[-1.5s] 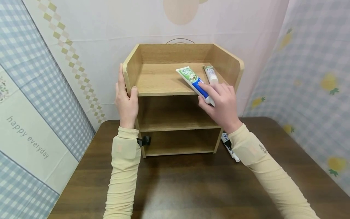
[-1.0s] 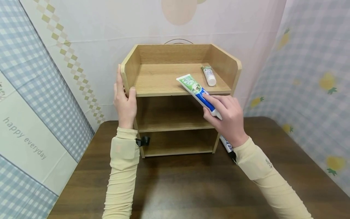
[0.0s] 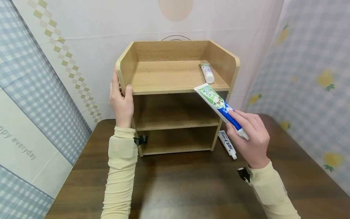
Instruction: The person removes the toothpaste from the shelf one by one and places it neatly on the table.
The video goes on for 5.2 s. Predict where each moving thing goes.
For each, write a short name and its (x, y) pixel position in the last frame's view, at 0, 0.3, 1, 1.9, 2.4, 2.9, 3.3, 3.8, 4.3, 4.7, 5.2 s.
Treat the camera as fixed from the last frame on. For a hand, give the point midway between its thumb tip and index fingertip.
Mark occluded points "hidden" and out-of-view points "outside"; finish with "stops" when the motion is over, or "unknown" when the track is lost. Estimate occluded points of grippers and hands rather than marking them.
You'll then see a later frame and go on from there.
blue and green toothpaste tube: (221, 109) (231, 113) (247, 128) (265, 134) (268, 139) (273, 145) (274, 150) (271, 152) (269, 153) (267, 151) (265, 148)
right hand: (230, 118) (240, 123) (255, 139) (274, 141) (275, 144) (278, 146) (278, 151) (274, 155) (272, 157) (270, 155) (267, 151)

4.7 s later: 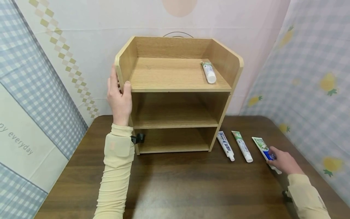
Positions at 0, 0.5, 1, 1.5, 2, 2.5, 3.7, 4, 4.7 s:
white and green toothpaste tube: (209, 72) (209, 72) (209, 72) (209, 72) (209, 72) (209, 72) (209, 76) (210, 79) (213, 82)
right hand: (269, 158) (266, 154) (258, 134) (245, 117) (229, 102) (213, 83) (212, 80) (214, 82) (217, 89)

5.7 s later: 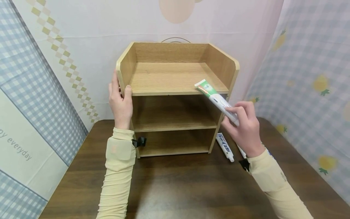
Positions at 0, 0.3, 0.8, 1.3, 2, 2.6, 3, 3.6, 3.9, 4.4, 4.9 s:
white and green toothpaste tube: (218, 102) (222, 109) (225, 126) (233, 135) (249, 138) (264, 135) (270, 138) (279, 142) (286, 147) (287, 157) (285, 161)
right hand: (229, 113) (235, 121) (238, 135) (245, 145) (263, 149) (274, 144) (279, 145) (287, 150) (292, 153) (291, 162) (288, 168)

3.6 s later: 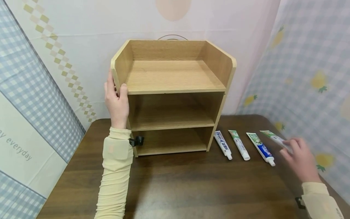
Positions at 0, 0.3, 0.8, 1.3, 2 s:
white and green toothpaste tube: (277, 140) (283, 144) (284, 154) (282, 159) (279, 153)
right hand: (284, 147) (290, 150) (288, 159) (285, 165) (281, 155)

